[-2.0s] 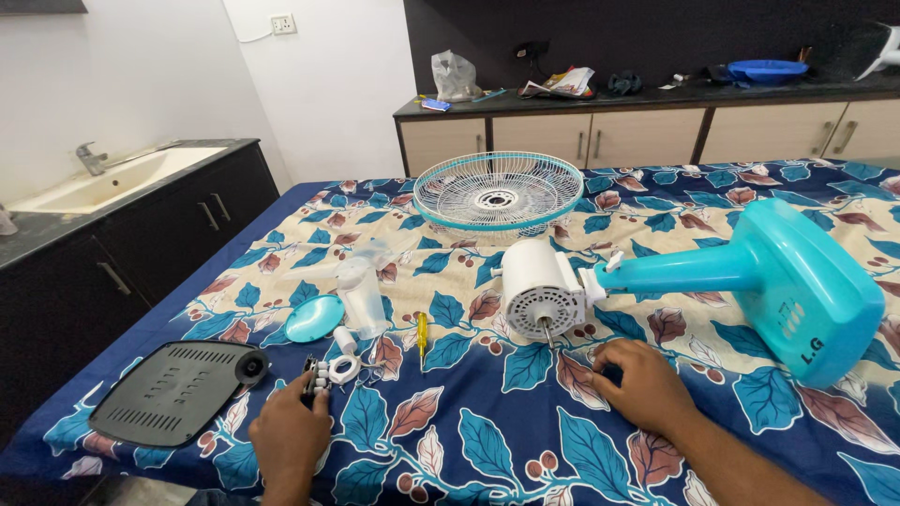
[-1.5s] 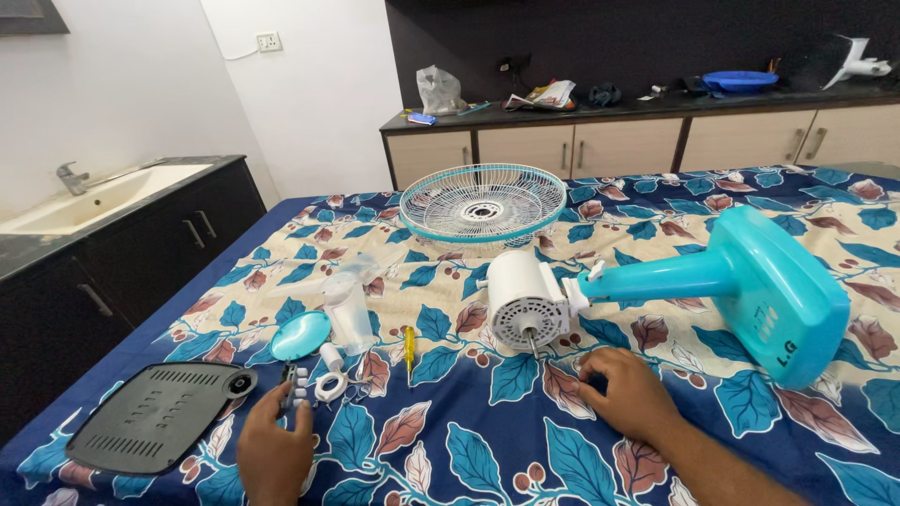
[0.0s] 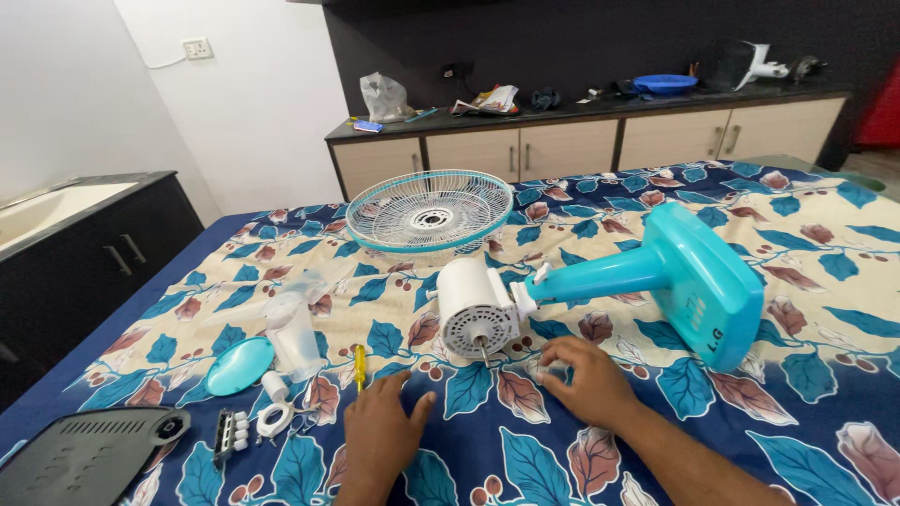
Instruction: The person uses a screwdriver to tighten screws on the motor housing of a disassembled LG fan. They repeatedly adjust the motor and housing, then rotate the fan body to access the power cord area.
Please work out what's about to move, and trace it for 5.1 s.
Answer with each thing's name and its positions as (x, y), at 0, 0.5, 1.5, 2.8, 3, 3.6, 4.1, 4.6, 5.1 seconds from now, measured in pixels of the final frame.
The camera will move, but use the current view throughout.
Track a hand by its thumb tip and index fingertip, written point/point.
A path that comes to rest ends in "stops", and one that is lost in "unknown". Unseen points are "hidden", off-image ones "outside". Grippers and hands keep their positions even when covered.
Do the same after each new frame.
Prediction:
teal fan body with white motor: (619, 277) (638, 272) (628, 281) (595, 322) (614, 319) (576, 324) (601, 319) (594, 303) (594, 303)
grey sleeved fan cord with wire ends: hidden hidden hidden (725, 397) (725, 397) (725, 397) (725, 397) (636, 384) (608, 374)
left hand: (430, 397)/(406, 372) (495, 347)/(502, 352) (462, 326)/(480, 346) (456, 330)/(448, 330) (569, 426)/(548, 375) (503, 378)/(499, 347) (519, 411)/(510, 382) (518, 415)/(509, 398) (514, 398)/(503, 386)
right hand: (539, 377)/(546, 365) (772, 277)/(772, 272) (741, 330)/(705, 331) (657, 446)/(680, 444) (758, 361)/(798, 351) (658, 360)/(668, 353) (662, 374)/(693, 375) (622, 411)/(630, 417) (579, 383)/(577, 391)

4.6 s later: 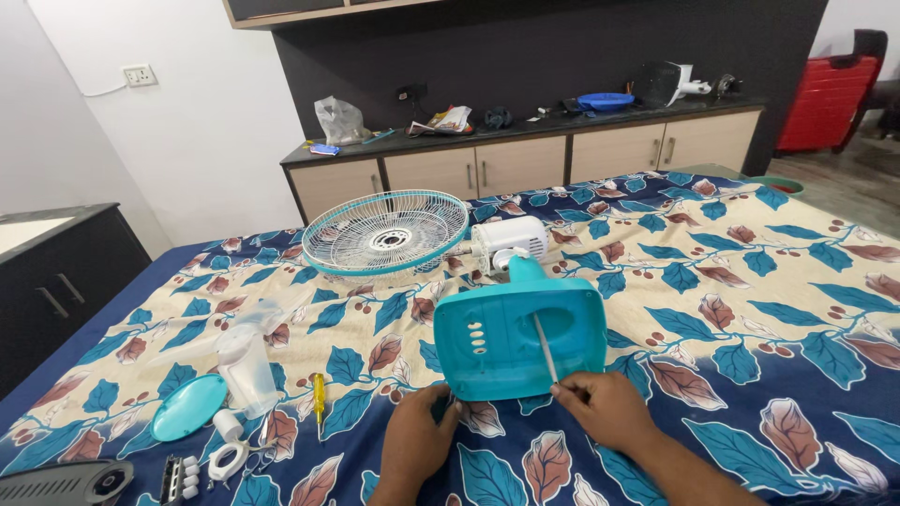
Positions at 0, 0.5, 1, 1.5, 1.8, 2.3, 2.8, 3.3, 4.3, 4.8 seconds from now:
yellow screwdriver: (319, 401) (319, 401) (319, 401) (319, 401) (319, 401) (319, 401) (314, 379) stops
grey sleeved fan cord with wire ends: (548, 363) (521, 355) (515, 346) (513, 342) (509, 346) stops
left hand: (459, 406)/(451, 391) (454, 390)/(444, 380) (448, 385)/(442, 381) (505, 397)/(498, 397) (487, 392)/(486, 408) (367, 385)/(357, 385) (310, 405)/(304, 393) (394, 379)/(385, 374) (479, 396)/(483, 400) (481, 412)/(493, 403)
right hand: (555, 391)/(564, 396) (515, 369)/(514, 377) (505, 369)/(501, 375) (507, 375)/(502, 373) (509, 379)/(502, 375) (513, 371)/(507, 377) (513, 374)/(507, 377) (512, 375)/(504, 372) stops

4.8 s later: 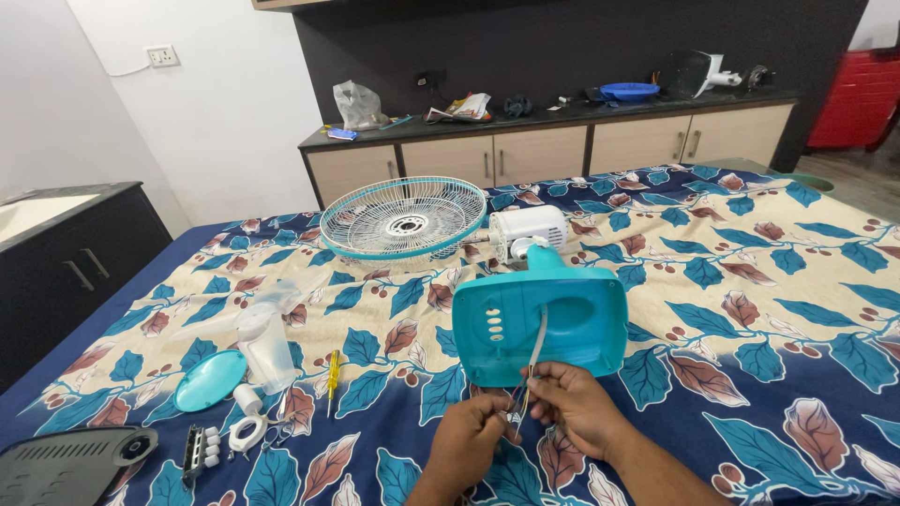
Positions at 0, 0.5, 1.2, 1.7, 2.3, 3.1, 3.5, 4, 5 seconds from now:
grey sleeved fan cord with wire ends: (536, 354) (537, 357) (528, 354) (534, 352) (542, 343) (540, 345) (544, 345) (546, 344) (552, 366)
left hand: (500, 417)/(513, 408) (511, 410)/(512, 414) (501, 402)/(500, 409) (510, 423)/(505, 426) (541, 375)/(534, 391) (536, 384)/(536, 396) (545, 387)/(543, 400) (426, 383)/(421, 386) (195, 452)/(176, 464)
right hand: (533, 381)/(522, 377) (536, 384)/(526, 376) (527, 389)/(519, 374) (547, 361)/(528, 374) (544, 361)/(530, 367) (547, 358)/(537, 371) (552, 363)/(540, 368) (523, 391)/(540, 386) (409, 459)/(414, 439)

